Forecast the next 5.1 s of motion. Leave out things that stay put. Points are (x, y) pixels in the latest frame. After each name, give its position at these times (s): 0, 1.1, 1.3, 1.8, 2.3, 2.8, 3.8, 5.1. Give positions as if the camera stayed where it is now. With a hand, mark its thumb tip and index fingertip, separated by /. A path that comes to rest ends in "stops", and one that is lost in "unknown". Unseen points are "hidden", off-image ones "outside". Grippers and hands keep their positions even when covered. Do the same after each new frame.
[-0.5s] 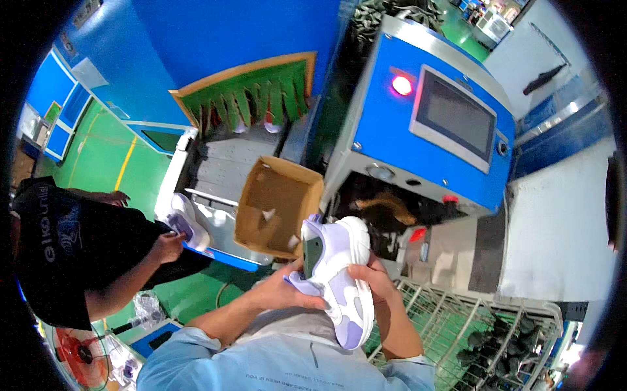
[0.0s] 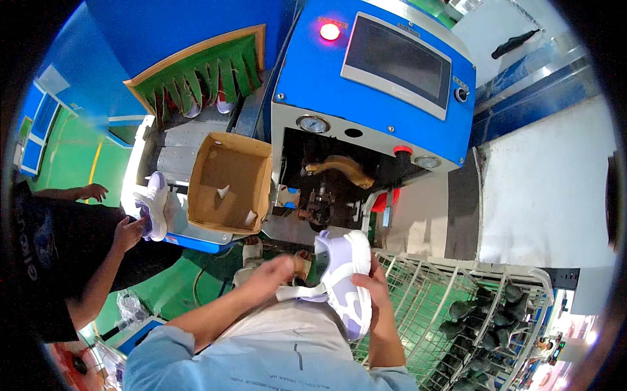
white and purple sneaker: (345, 281) (345, 210) (345, 209) (312, 294) (272, 251) (292, 256) (169, 260) hidden
dark green shoe last: (321, 264) hidden hidden (330, 226) (394, 284) (493, 356) hidden hidden
white and purple sneaker: (154, 205) (154, 205) (154, 205) (154, 205) hidden hidden (151, 265) hidden
white and purple sneaker: (225, 102) (225, 102) (225, 102) (225, 102) (225, 102) (225, 102) (225, 102) (211, 129)
small white paper scrap: hidden (268, 210) (244, 211) (246, 219) stops
left hand: (291, 260)/(296, 265) (271, 215)/(268, 217) (269, 226)/(265, 224) (305, 260)/(314, 283) (259, 242)/(267, 238) (255, 241)/(257, 227) (170, 288)/(166, 286) (222, 133)/(204, 132)
right hand: (349, 279)/(355, 246) (337, 205)/(360, 175) (337, 206)/(362, 178) (316, 296)/(343, 267) (387, 304)/(395, 287) (486, 363)/(488, 351) (402, 204)/(396, 206) (320, 136)/(348, 107)

